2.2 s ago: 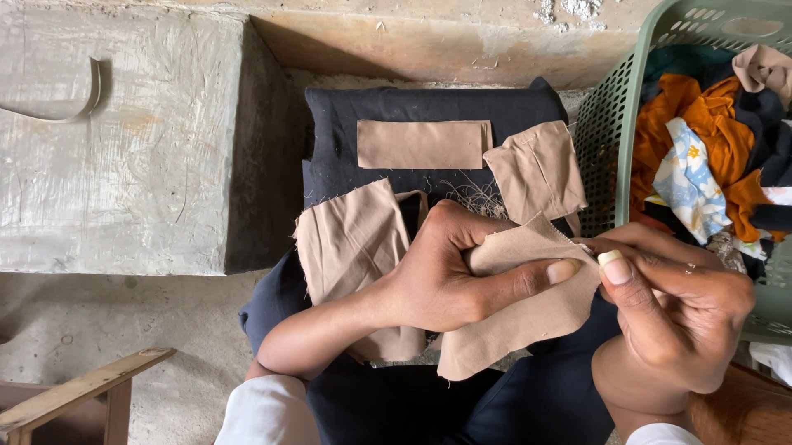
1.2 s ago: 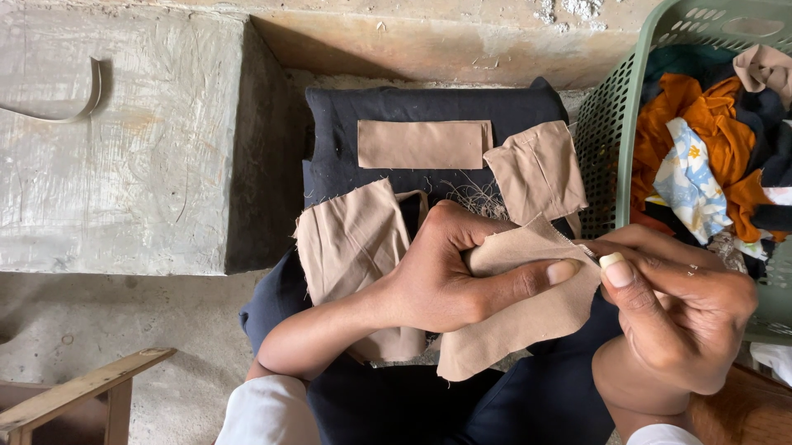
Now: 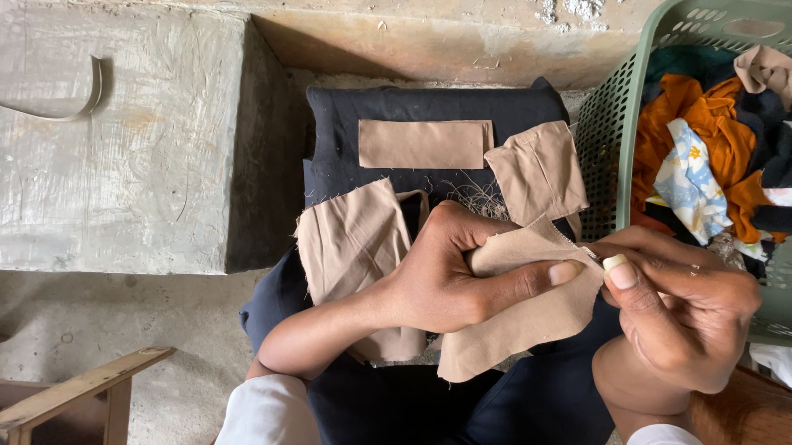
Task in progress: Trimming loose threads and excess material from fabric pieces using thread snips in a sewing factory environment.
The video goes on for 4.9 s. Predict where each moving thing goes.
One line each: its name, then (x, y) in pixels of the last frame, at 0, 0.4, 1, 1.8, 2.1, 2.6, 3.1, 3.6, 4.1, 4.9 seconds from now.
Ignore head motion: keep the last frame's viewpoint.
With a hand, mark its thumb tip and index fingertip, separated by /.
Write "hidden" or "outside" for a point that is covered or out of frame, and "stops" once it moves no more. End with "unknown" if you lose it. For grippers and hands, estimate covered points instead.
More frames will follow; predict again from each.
beige fabric strip: (520, 304) (520, 305) (522, 306) (521, 308) (521, 308) (519, 295) (524, 273) (525, 292) (521, 299) (522, 298)
metal thread snips: (596, 258) (597, 259) (596, 260) (595, 261) (594, 258) (618, 273) (626, 266) (621, 267) (604, 263) (602, 261)
left hand: (564, 276)/(580, 261) (564, 277)/(576, 266) (565, 276)/(576, 267) (566, 280)/(573, 277) (565, 280)/(575, 272) (559, 262)/(578, 243) (540, 238)/(552, 231) (547, 254)/(553, 238) (555, 260)/(561, 249) (558, 260)/(563, 255)
right hand: (618, 261)/(613, 299) (616, 260)/(614, 296) (615, 262)/(610, 299) (612, 264)/(624, 301) (611, 262)/(636, 283) (588, 269)/(592, 271) (599, 265)/(603, 272) (652, 266)/(609, 240) (622, 264)/(601, 301) (621, 260)/(601, 303)

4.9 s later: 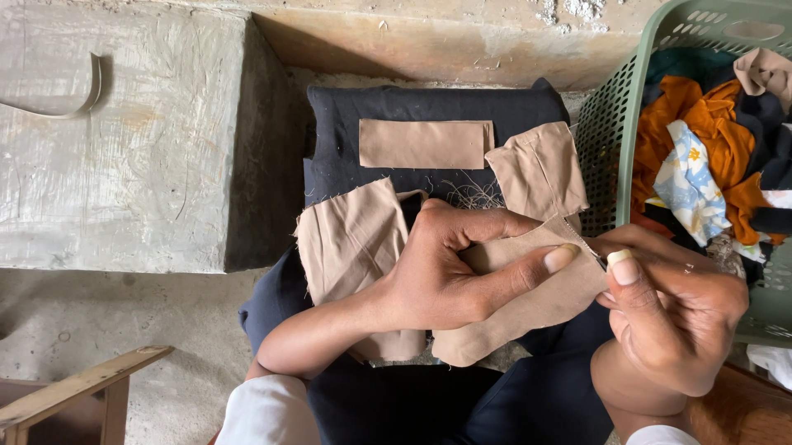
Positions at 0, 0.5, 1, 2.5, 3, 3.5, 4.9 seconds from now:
metal thread snips: (601, 261) (604, 263) (614, 260) (652, 268) (635, 269) (606, 274) (595, 259)
left hand: (558, 259)/(563, 255) (559, 255)/(554, 257) (559, 257)/(564, 247) (563, 276)/(567, 266) (555, 264)/(564, 250) stops
right hand: (621, 260)/(600, 303) (625, 259)/(605, 311) (611, 274)/(606, 251) (617, 259)/(608, 260) (662, 282)/(623, 231) (627, 272)/(601, 310) (614, 267)/(599, 301)

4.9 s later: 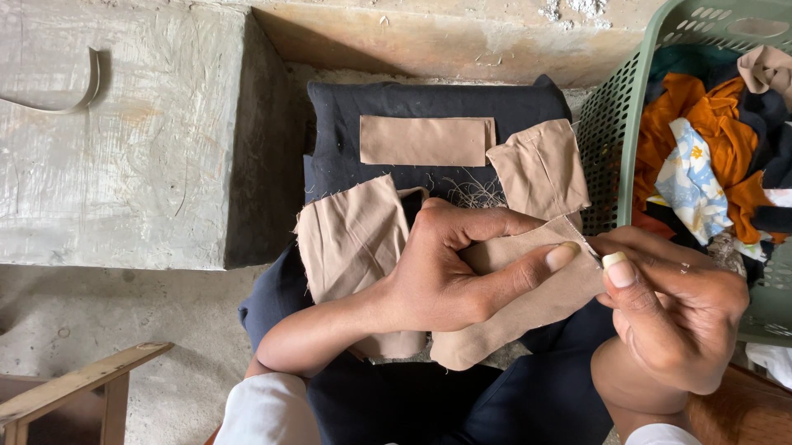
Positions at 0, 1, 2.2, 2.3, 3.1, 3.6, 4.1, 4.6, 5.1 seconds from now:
left hand: (559, 259)/(562, 251) (560, 261)/(564, 249) (560, 263)/(561, 255) (559, 263)/(561, 253) (560, 256)/(570, 232) stops
right hand: (618, 265)/(601, 299) (617, 262)/(609, 307) (615, 257)/(613, 309) (614, 256)/(619, 312) (607, 251)/(614, 312) (607, 249)/(609, 311) (607, 251)/(610, 312) stops

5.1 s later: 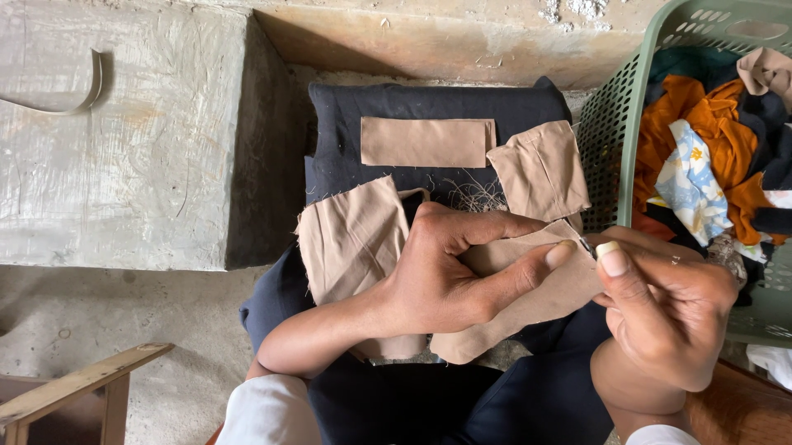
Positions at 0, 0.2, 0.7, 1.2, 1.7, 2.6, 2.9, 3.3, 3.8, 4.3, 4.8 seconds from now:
metal thread snips: (589, 247) (593, 250) (591, 249) (589, 250) (589, 250) (627, 268) (671, 265) (614, 269) (602, 260) stops
right hand: (609, 247)/(613, 317) (612, 253)/(605, 314) (606, 249)/(606, 317) (605, 249)/(616, 322) (605, 249)/(619, 322) (596, 259)/(599, 264) (636, 253)/(621, 257) (635, 266)/(592, 252) (623, 263)/(605, 312) (620, 257)/(610, 311) (616, 253)/(633, 320)

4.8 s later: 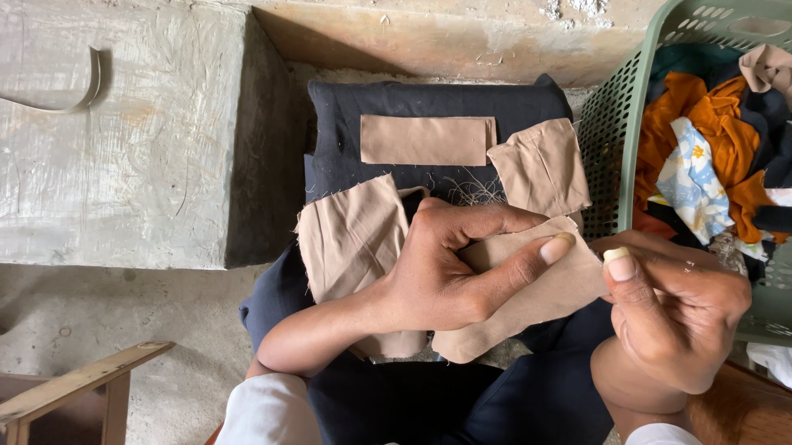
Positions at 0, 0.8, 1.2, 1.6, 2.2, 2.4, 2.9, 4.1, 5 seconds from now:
beige fabric strip: (523, 292) (514, 307) (522, 293) (526, 275) (534, 269) (527, 271) (524, 262) (527, 274) (525, 272)
metal thread snips: (600, 258) (666, 262) (689, 251) (653, 280) (656, 276) (660, 275) (626, 275) (604, 266) (598, 257)
left hand: (556, 250)/(565, 233) (562, 290)/(578, 227) (561, 271)/(571, 224) (545, 237)/(515, 196) (523, 226)/(528, 225) (536, 237)/(545, 202) (561, 268)/(550, 203) (576, 278)/(575, 215) (573, 273)/(572, 210)
right hand: (617, 252)/(633, 319) (627, 243)/(615, 247) (646, 264)/(648, 199) (587, 254)/(606, 255) (592, 249)/(601, 251) (595, 253)/(605, 252) (661, 285)/(611, 239) (620, 262)/(610, 319) (619, 258)/(622, 318)

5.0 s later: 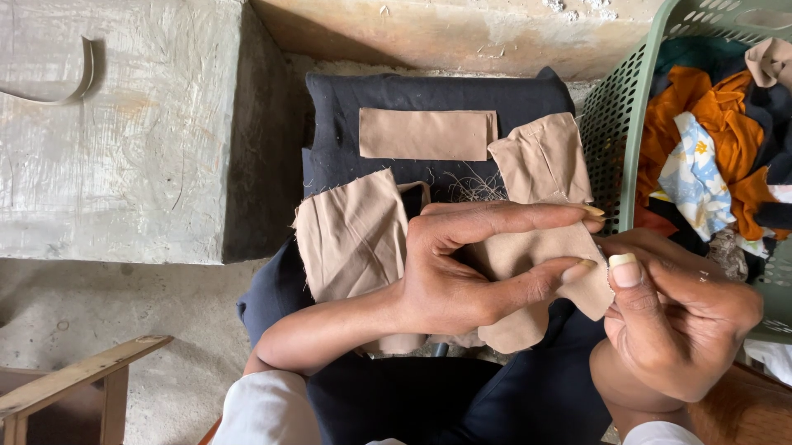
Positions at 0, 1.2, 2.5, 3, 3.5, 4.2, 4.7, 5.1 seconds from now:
beige fabric strip: (530, 272) (531, 270) (532, 268) (531, 273) (541, 280) (545, 288) stops
metal thread snips: (604, 256) (608, 253) (704, 254) (658, 274) (629, 258) (594, 252) stops
left hand: (580, 273)/(580, 209) (578, 266)/(575, 207) (582, 276)/(579, 206) (552, 241)/(541, 184) (566, 259)/(548, 206) (566, 262)/(508, 238) (566, 260)/(498, 240) (566, 258)/(493, 243)
right hand: (626, 257)/(628, 318) (630, 253)/(659, 289) (657, 246)/(644, 253) (605, 263)/(616, 273) (657, 263)/(630, 253) (614, 250)/(589, 266) (610, 245)/(603, 290) (604, 245)/(586, 264)

